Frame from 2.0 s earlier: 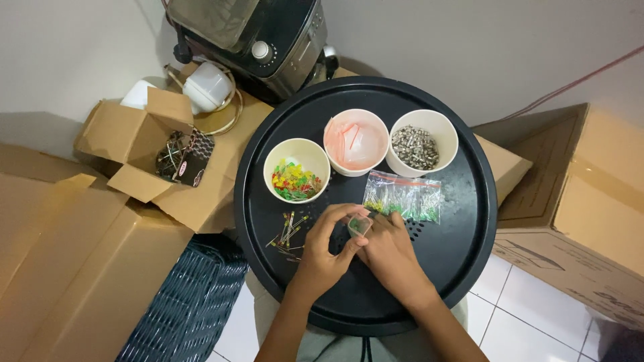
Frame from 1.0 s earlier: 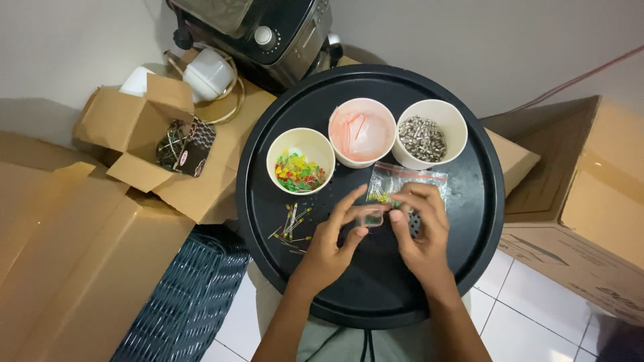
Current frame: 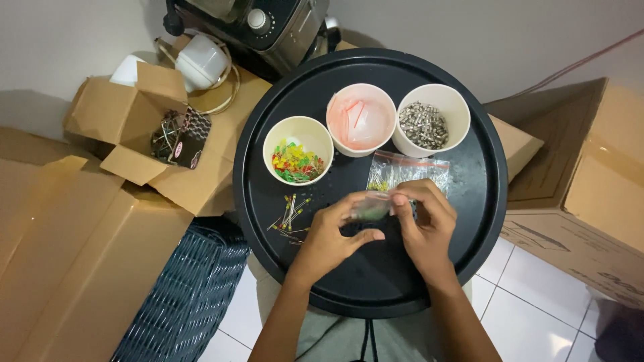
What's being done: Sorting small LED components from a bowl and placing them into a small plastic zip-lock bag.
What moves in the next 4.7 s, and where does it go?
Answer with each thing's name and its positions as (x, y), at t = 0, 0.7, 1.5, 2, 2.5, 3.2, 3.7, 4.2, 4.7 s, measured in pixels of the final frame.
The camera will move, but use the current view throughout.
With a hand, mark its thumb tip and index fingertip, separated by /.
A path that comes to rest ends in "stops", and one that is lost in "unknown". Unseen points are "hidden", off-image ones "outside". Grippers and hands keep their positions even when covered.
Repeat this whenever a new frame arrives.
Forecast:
small zip-lock bag of green LEDs: (372, 208) (373, 210) (369, 217) (370, 219) (372, 225) (364, 237) (368, 221) (376, 224) (363, 221)
left hand: (390, 233)/(379, 193) (366, 210)/(367, 194) (359, 212)/(357, 210) (361, 217)/(363, 213) (365, 222)/(368, 221) (349, 219)/(353, 224) (353, 214)/(357, 215) (369, 220)/(371, 222) (347, 204)/(349, 211)
right hand: (398, 191)/(392, 191) (389, 196)/(384, 197) (383, 210)/(382, 210) (377, 218)/(373, 213) (378, 221)/(375, 222) (372, 221)/(369, 224) (378, 211)/(375, 216) (379, 222)/(391, 228) (368, 218)/(366, 199)

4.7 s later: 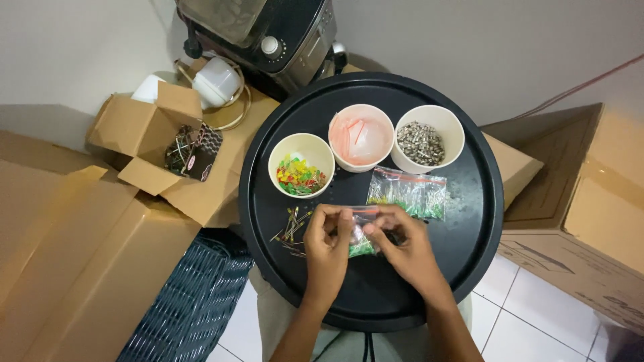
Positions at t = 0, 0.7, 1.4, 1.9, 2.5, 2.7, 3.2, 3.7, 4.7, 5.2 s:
small zip-lock bag of green LEDs: (362, 231) (362, 224) (454, 188) (461, 187) (448, 191) (448, 192) (447, 193) stops
left hand: (347, 214)/(349, 222) (358, 237)/(358, 228) (453, 193)/(455, 179) (457, 196)/(458, 182) (443, 208)/(452, 185) (443, 207)/(456, 183) (448, 205)/(451, 187) (455, 184)/(456, 176) (271, 206)/(278, 196) (287, 227)/(291, 213)
right hand: (367, 228)/(366, 211) (368, 234)/(372, 230) (465, 200)/(468, 192) (475, 191)/(472, 189) (460, 196)/(456, 193) (454, 200)/(451, 198) (451, 207)/(450, 193) (464, 189)/(459, 171) (298, 215)/(290, 211) (309, 222)/(292, 207)

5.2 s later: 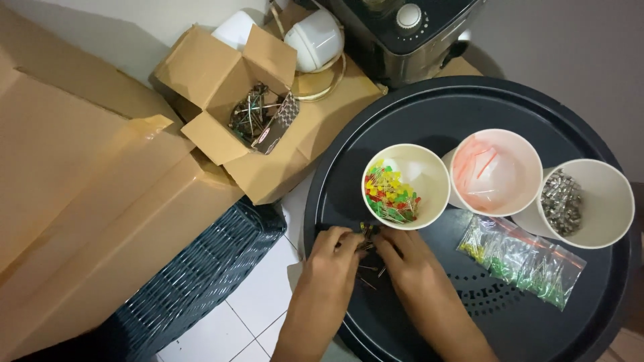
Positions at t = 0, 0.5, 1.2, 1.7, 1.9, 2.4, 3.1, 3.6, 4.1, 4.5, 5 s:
small bunch of yellow LEDs: hidden hidden (382, 262) (381, 264) (376, 263) (461, 282) (463, 276) (455, 284) (452, 292) (451, 291) (455, 286)
left hand: (358, 256)/(365, 239) (361, 261)/(371, 248) (372, 270)/(387, 258) (377, 265)/(375, 266) (373, 270)/(365, 245) (458, 285)/(462, 263) (459, 280)/(466, 261) (456, 284)/(459, 266) (456, 286)/(463, 262) (455, 286)/(459, 267) (469, 289)/(469, 265)
right hand: (385, 258)/(370, 235) (390, 252)/(377, 238) (391, 264)/(383, 258) (388, 260)/(379, 251) (386, 265)/(377, 255) (464, 291)/(465, 270) (474, 284)/(469, 266) (461, 289)/(458, 272) (453, 303)/(459, 273) (459, 297)/(462, 273) (483, 294)/(489, 270)

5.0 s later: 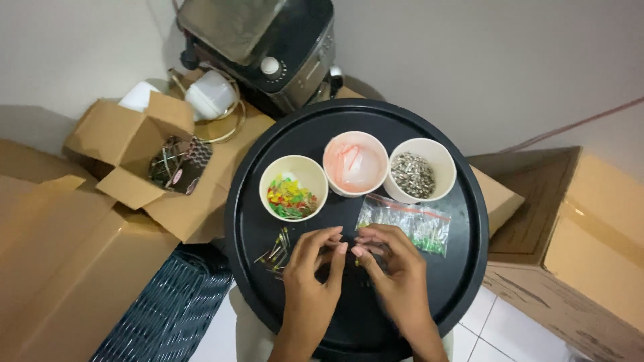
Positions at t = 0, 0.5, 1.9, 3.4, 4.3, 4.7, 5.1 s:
small bunch of yellow LEDs: hidden hidden (285, 252) (355, 257) stops
left hand: (342, 247)/(342, 230) (258, 250)/(263, 235) (275, 265)/(279, 260) (353, 260)/(354, 264) (350, 255)/(344, 242) (260, 253)/(261, 245) (274, 260)/(276, 251)
right hand: (357, 250)/(358, 231) (280, 245)/(270, 237) (294, 254)/(293, 251) (372, 253)/(369, 237) (365, 247)/(369, 226) (283, 247)/(281, 235) (282, 247)/(272, 240)

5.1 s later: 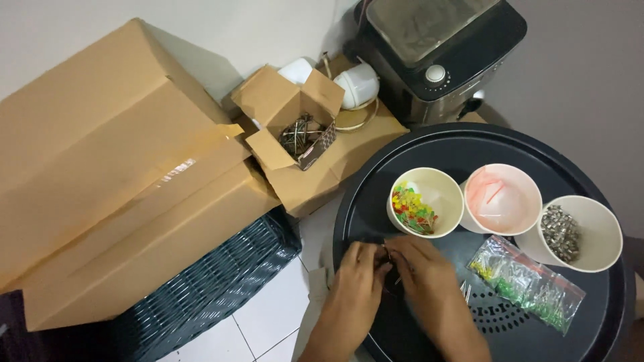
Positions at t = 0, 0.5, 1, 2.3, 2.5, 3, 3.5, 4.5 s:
small bunch of yellow LEDs: hidden hidden hidden (392, 263) (394, 262) (397, 255) (408, 260) (463, 291)
left hand: (386, 264)/(387, 257) (369, 274)/(383, 257) (374, 278)/(397, 256) (390, 266)/(390, 261) (393, 265)/(393, 260) (395, 258)/(398, 254) (411, 259)/(410, 256) (467, 289)/(468, 283)
right hand: (396, 255)/(386, 244) (393, 272)/(385, 244) (400, 269)/(392, 248) (400, 263)/(402, 256) (404, 264)/(402, 251) (406, 258)/(401, 257) (415, 264)/(411, 257) (481, 292)/(482, 284)

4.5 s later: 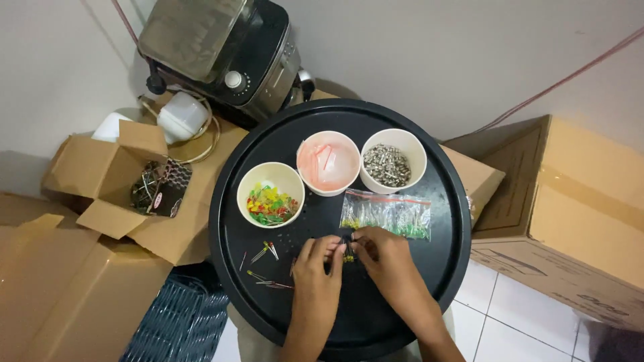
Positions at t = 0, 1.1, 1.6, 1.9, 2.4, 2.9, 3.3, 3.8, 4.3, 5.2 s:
small bunch of yellow LEDs: (268, 248) (268, 248) (268, 249) (269, 249) (269, 249) (271, 256) (272, 261) (262, 264) (249, 274) (271, 256)
left hand: (341, 249)/(341, 243) (322, 251)/(319, 234) (230, 268)/(233, 249) (240, 270)/(245, 251) (254, 271)/(260, 256) (252, 272)/(262, 259) (256, 269)/(264, 264) (253, 268)/(258, 265) (239, 270)/(250, 255) (263, 260)/(270, 247)
right hand: (352, 245)/(352, 237) (329, 238)/(324, 227) (240, 253)/(234, 245) (257, 252)/(249, 246) (274, 254)/(271, 246) (273, 257)/(270, 252) (274, 265)/(277, 261) (266, 269)/(264, 263) (257, 282)/(244, 272) (274, 262)/(274, 257)

